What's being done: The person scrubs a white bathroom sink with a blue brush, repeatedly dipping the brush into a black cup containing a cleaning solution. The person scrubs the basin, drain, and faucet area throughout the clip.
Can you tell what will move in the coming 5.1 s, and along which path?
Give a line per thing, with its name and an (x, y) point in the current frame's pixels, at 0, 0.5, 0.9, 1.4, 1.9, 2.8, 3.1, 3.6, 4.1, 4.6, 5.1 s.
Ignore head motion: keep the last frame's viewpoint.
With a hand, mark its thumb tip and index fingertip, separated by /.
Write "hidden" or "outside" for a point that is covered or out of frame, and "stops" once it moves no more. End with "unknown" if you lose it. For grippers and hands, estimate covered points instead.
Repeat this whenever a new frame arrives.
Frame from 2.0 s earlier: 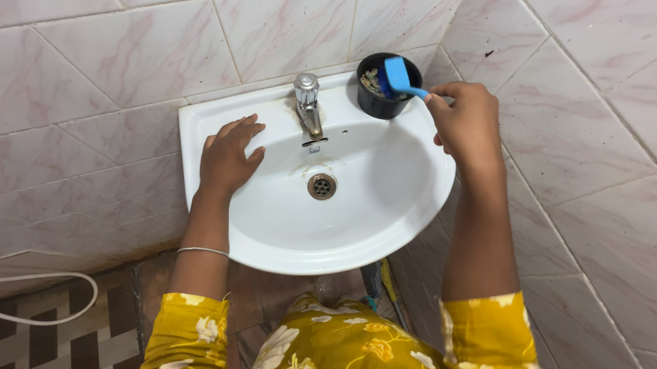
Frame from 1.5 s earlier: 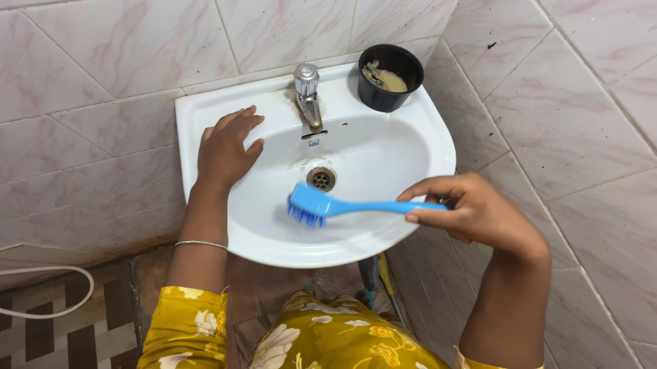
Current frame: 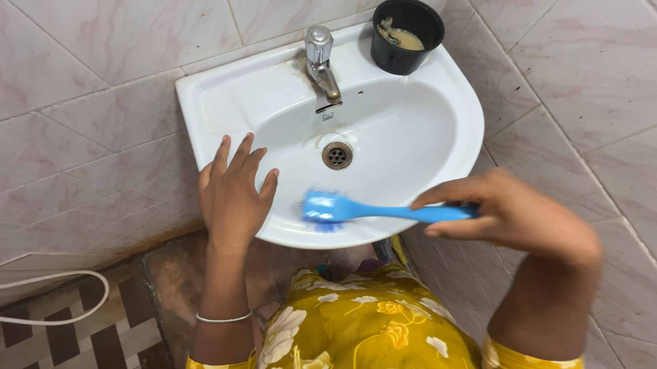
blue scrub brush: (385, 212) (419, 204) (420, 196) (481, 182) (495, 177) (509, 116) (489, 140) (395, 119) (387, 122) stops
left hand: (274, 171)/(263, 150) (274, 172)/(263, 151) (274, 174)/(264, 154) (271, 171)/(260, 153) (270, 171)/(259, 153) (268, 173)/(257, 156) (268, 173)/(258, 156) (315, 132)/(291, 74) (328, 126)/(315, 66) (320, 128)/(316, 74) (320, 128)/(315, 75)
right hand: (429, 237)/(413, 205) (461, 226)/(449, 202) (460, 210)/(446, 186) (512, 193)/(512, 180) (522, 194)/(526, 182) (527, 133)/(539, 121) (508, 156)/(515, 146) (404, 148)/(403, 125) (398, 146)/(394, 125) stops

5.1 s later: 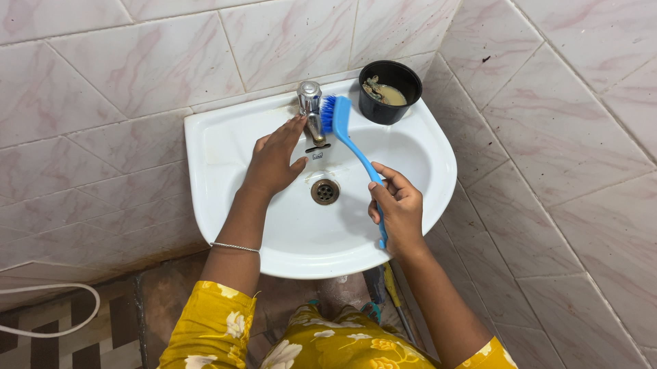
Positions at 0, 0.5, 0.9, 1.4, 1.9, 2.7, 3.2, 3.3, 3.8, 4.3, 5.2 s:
blue scrub brush: (363, 161) (361, 164) (364, 166) (363, 166) (366, 168) (364, 168) (352, 174) (359, 171) (366, 174) (364, 174) (361, 178)
right hand: (370, 185)/(369, 167) (367, 188)/(366, 170) (368, 189)/(368, 172) (369, 191)/(368, 172) (372, 188)/(371, 174) (369, 192)/(368, 175) (363, 199)/(361, 181) (367, 194)/(366, 175) (369, 191)/(369, 174) (368, 195)/(367, 178) (366, 201)/(366, 182)

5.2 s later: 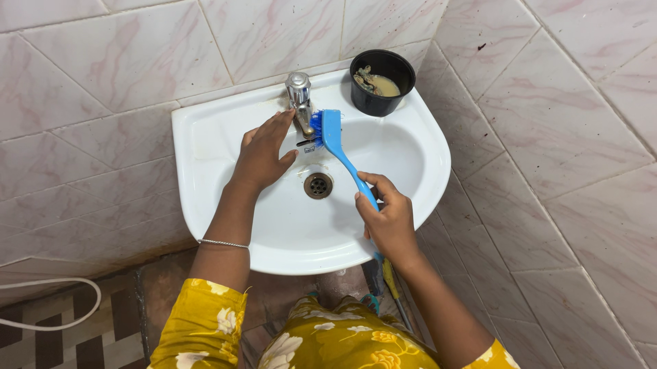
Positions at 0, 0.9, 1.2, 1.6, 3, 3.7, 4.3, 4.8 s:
blue scrub brush: (353, 172) (385, 173) (366, 188) (352, 185) (331, 194) (339, 192) (308, 171) (298, 178)
left hand: (296, 155)/(293, 110) (295, 155)/(292, 112) (295, 155)/(291, 112) (295, 156)/(291, 112) (290, 153)/(291, 114) (263, 155)/(253, 118) (238, 175)/(224, 143) (239, 174)/(223, 143)
right hand: (358, 196)/(359, 177) (387, 196)/(388, 176) (370, 201)/(367, 184) (354, 199)/(352, 181) (339, 215)/(335, 195) (343, 208)/(342, 189) (318, 206)/(314, 177) (305, 209)/(302, 184)

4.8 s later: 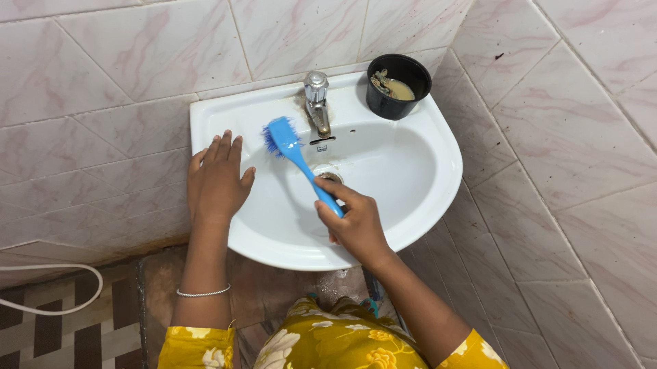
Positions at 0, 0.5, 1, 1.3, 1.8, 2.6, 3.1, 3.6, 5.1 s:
blue scrub brush: (311, 176) (300, 187) (326, 170) (324, 171) (309, 183) (310, 184) (326, 171) (309, 182) (314, 176)
right hand: (317, 207)/(315, 183) (316, 212)/(311, 188) (326, 201)/(326, 176) (326, 201)/(325, 176) (319, 209)/(316, 185) (319, 209)/(316, 186) (332, 199)/(330, 177) (318, 207)/(316, 184) (319, 203)/(320, 179)

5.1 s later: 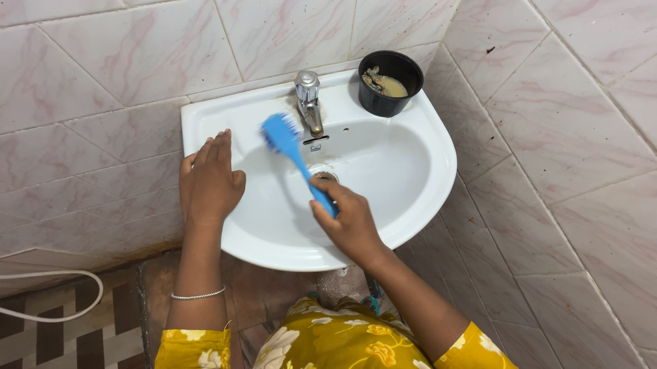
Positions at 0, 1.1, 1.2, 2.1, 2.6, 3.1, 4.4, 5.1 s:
blue scrub brush: (307, 176) (278, 155) (276, 154) (287, 151) (297, 146) (276, 166) (292, 185) (303, 170)
left hand: (233, 173)/(224, 133) (238, 168)/(217, 133) (239, 166)/(213, 132) (240, 167)/(211, 132) (224, 150)/(201, 127) (230, 146)/(198, 126) (239, 149)/(208, 130) (243, 154)/(214, 133)
right hand: (313, 203)/(313, 179) (282, 175)/(284, 152) (283, 176)/(284, 152) (289, 168)/(290, 151) (293, 166)/(296, 148) (287, 183)/(283, 166) (305, 199)/(300, 181) (311, 190)/(308, 173)

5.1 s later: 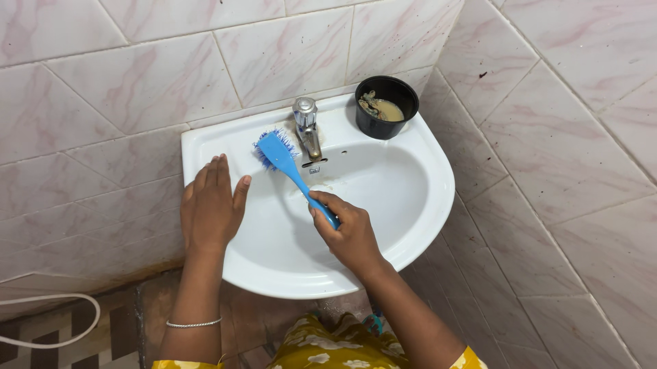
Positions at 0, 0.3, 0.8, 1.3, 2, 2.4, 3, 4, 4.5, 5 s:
blue scrub brush: (307, 193) (301, 198) (312, 201) (305, 223) (304, 221) (301, 226) (340, 217) (318, 237) (358, 212) (351, 208)
left hand: (249, 177)/(221, 157) (248, 172)/(222, 156) (247, 169)/(224, 155) (248, 171)/(228, 156) (249, 171)/(229, 157) (250, 172)/(230, 157) (250, 172)/(232, 159) (251, 182)/(234, 159) stops
right hand: (315, 212)/(312, 195) (311, 217)/(307, 199) (324, 220)/(318, 206) (312, 234)/(309, 223) (312, 231)/(308, 219) (311, 236)/(308, 226) (334, 228)/(330, 219) (341, 243)/(335, 235) (355, 223)/(352, 215) (353, 219)/(348, 212)

